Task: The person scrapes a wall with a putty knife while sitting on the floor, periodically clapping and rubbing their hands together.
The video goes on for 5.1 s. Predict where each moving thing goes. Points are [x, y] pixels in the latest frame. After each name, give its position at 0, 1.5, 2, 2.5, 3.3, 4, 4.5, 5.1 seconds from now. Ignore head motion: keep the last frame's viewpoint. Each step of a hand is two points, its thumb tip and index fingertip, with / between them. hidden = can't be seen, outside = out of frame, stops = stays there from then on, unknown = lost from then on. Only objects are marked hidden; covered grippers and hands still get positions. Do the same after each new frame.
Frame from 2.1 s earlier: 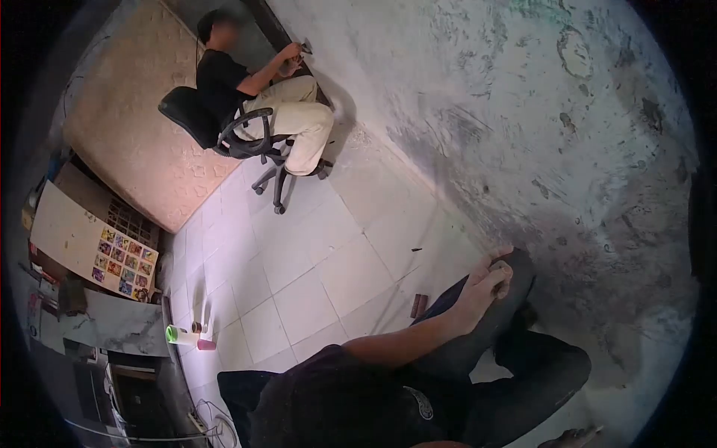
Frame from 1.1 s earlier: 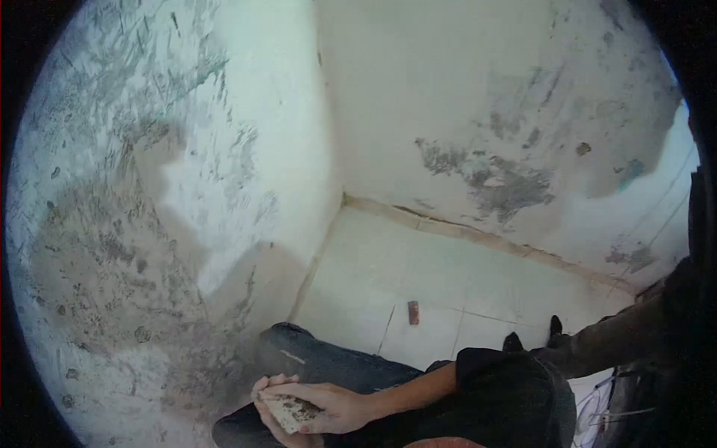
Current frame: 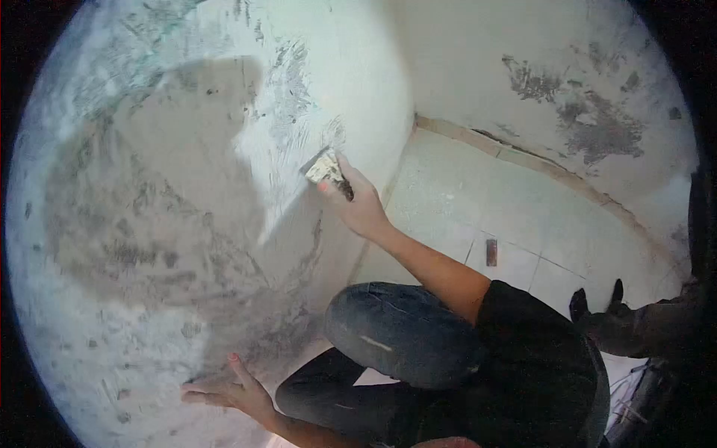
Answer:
paint-stained putty knife: [328, 172] [531, 137] [565, 115] [530, 159] [366, 386] [332, 391] [341, 396] [341, 156]
left hand: [231, 355]/[183, 385] [294, 354]/[248, 347] [424, 306]/[376, 273] [415, 292]/[404, 278] [332, 378]/[368, 359] [315, 382]/[333, 372] [306, 392]/[319, 373] [183, 321]/[133, 347]
right hand: [321, 185]/[343, 153] [527, 147]/[519, 138] [604, 149]/[564, 117] [562, 172]/[511, 158] [382, 423]/[346, 367] [361, 406]/[342, 384] [340, 414]/[325, 375] [338, 160]/[356, 154]

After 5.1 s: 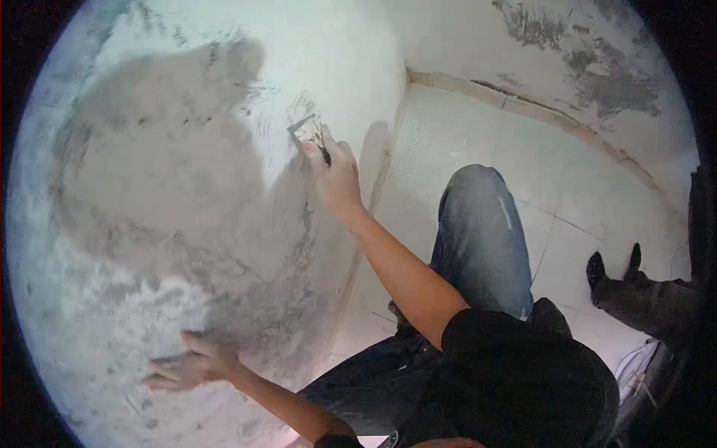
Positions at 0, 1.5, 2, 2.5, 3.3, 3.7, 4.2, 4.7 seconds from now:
paint-stained putty knife: [311, 137] [330, 186] [353, 211] [344, 279] [333, 195] [312, 148] [308, 144] [306, 184]
left hand: [182, 331]/[145, 361] [205, 329]/[173, 359] [345, 302]/[329, 283] [355, 314]/[369, 296] [264, 369]/[240, 367] [156, 381]/[127, 401] [160, 383]/[129, 399] [157, 379]/[132, 396]
right hand: [306, 144]/[330, 130] [323, 200]/[330, 187] [346, 200]/[346, 187] [310, 282]/[314, 263] [329, 215]/[334, 192] [306, 161]/[327, 144] [304, 149]/[329, 133] [301, 193]/[320, 172]

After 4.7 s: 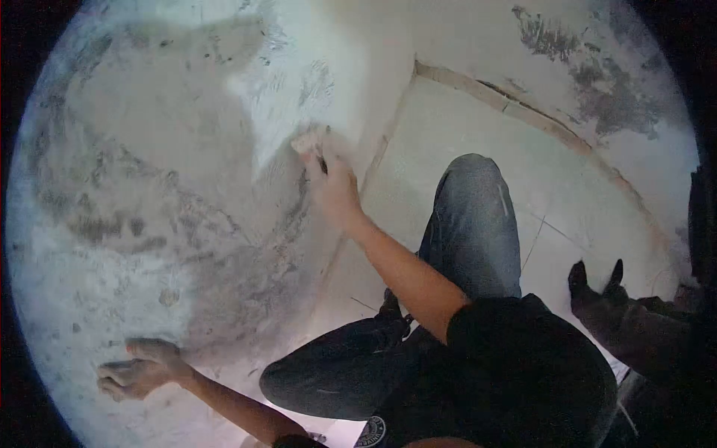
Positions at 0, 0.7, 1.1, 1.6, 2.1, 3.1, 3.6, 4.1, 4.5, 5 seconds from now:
paint-stained putty knife: [311, 147] [306, 331] [293, 329] [272, 347] [302, 361] [361, 345] [333, 267] [312, 243] [313, 222] [315, 183]
left hand: [126, 342]/[98, 361] [281, 333]/[306, 307] [267, 319]/[291, 301] [259, 356]/[292, 333] [280, 376]/[314, 355] [327, 342]/[368, 315] [334, 315]/[318, 302] [319, 323]/[313, 304] [317, 321]/[305, 304] [318, 320]/[306, 306]
right hand: [307, 153]/[326, 137] [337, 350]/[323, 319] [324, 390]/[302, 345] [339, 346]/[332, 290] [351, 303]/[357, 244] [359, 346]/[350, 322] [331, 269]/[329, 270] [317, 230]/[304, 245] [309, 217]/[310, 214] [311, 198]/[319, 196]

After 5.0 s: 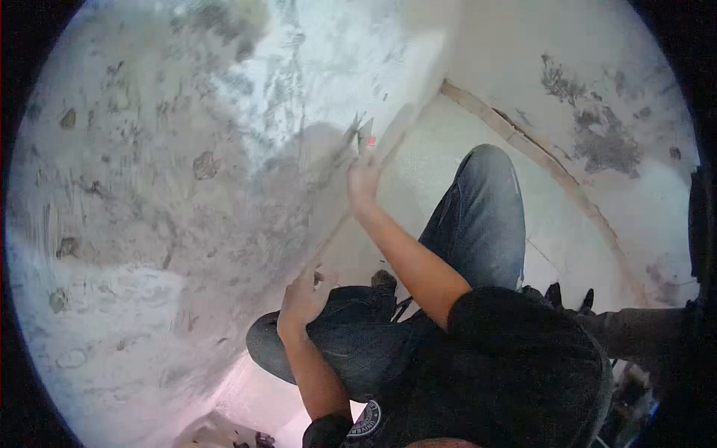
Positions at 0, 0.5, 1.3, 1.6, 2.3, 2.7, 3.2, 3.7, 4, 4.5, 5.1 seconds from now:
paint-stained putty knife: [365, 137] [382, 127] [385, 101] [386, 95] [396, 85] [405, 90] [410, 81] [395, 88] [411, 122] [355, 214] [330, 230]
left hand: [337, 275]/[318, 264] [339, 270]/[320, 260] [344, 268]/[326, 261] [342, 268]/[322, 261] [344, 265]/[326, 258] [346, 265]/[330, 257] [345, 262]/[328, 253] [347, 261]/[327, 255] [353, 257]/[337, 246] [351, 238]/[313, 219] [331, 242]/[316, 230]
right hand: [363, 145]/[358, 153] [383, 130]/[371, 126] [389, 104]/[385, 102] [390, 91]/[389, 86] [395, 83]/[397, 78] [402, 87]/[399, 88] [402, 82]/[402, 83] [403, 86]/[387, 95] [412, 123]/[399, 123] [357, 199]/[347, 208] [345, 230]/[322, 231]

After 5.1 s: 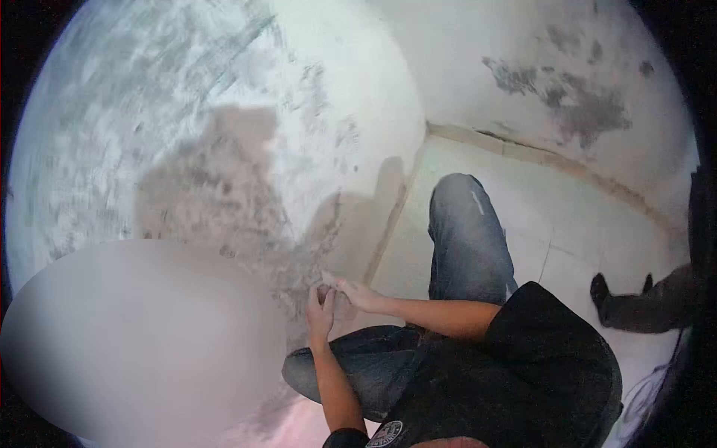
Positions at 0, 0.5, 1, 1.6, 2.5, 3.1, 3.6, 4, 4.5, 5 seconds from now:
paint-stained putty knife: [330, 280] [371, 194] [385, 147] [423, 136] [353, 130] [353, 136] [355, 137] [354, 138] [348, 138] [353, 180]
left hand: [334, 289]/[325, 283] [413, 285]/[403, 286] [441, 305]/[432, 311] [424, 260]/[415, 267] [232, 156]/[187, 150] [231, 160]/[185, 155] [231, 166]/[184, 158] [227, 171]/[180, 167] [227, 172]/[176, 167] [236, 168]/[197, 161]
right hand: [337, 278]/[328, 282] [386, 191]/[376, 214] [392, 140]/[394, 171] [435, 130]/[411, 147] [349, 132]/[360, 128] [352, 133]/[362, 134] [351, 139]/[364, 135] [351, 142]/[364, 139] [347, 136]/[362, 132] [354, 178]/[357, 188]

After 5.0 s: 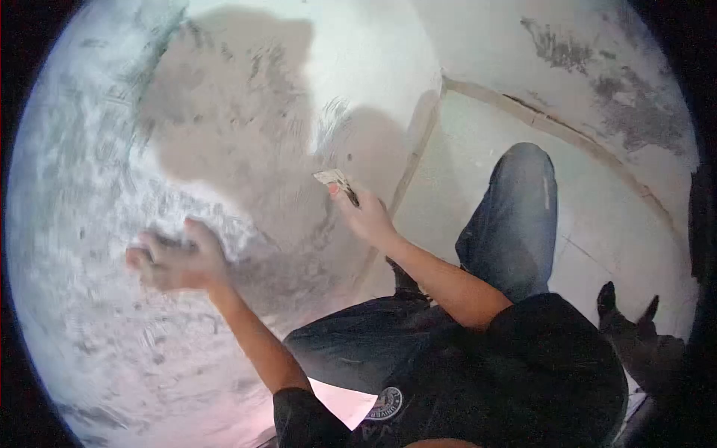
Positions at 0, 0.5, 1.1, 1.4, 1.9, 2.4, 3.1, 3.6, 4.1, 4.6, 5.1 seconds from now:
paint-stained putty knife: [336, 184] [349, 145] [343, 117] [346, 118] [347, 121] [349, 122] [349, 135] [353, 134] [355, 131] [357, 119] [352, 160]
left hand: [187, 216]/[145, 227] [344, 190]/[312, 160] [353, 117]/[355, 127] [354, 118]/[355, 127] [358, 121]/[356, 133] [357, 122]/[354, 133] [354, 137]/[350, 145] [362, 133]/[354, 143] [364, 131]/[362, 141] [362, 125]/[361, 135] [340, 166]/[347, 164]
right hand: [334, 188]/[343, 189] [347, 158]/[352, 152] [344, 133]/[356, 116] [345, 126]/[352, 126] [349, 138]/[357, 133] [346, 135]/[363, 117] [350, 144]/[365, 121] [350, 147]/[367, 122] [354, 145]/[372, 122] [356, 136]/[374, 115] [350, 160]/[348, 165]

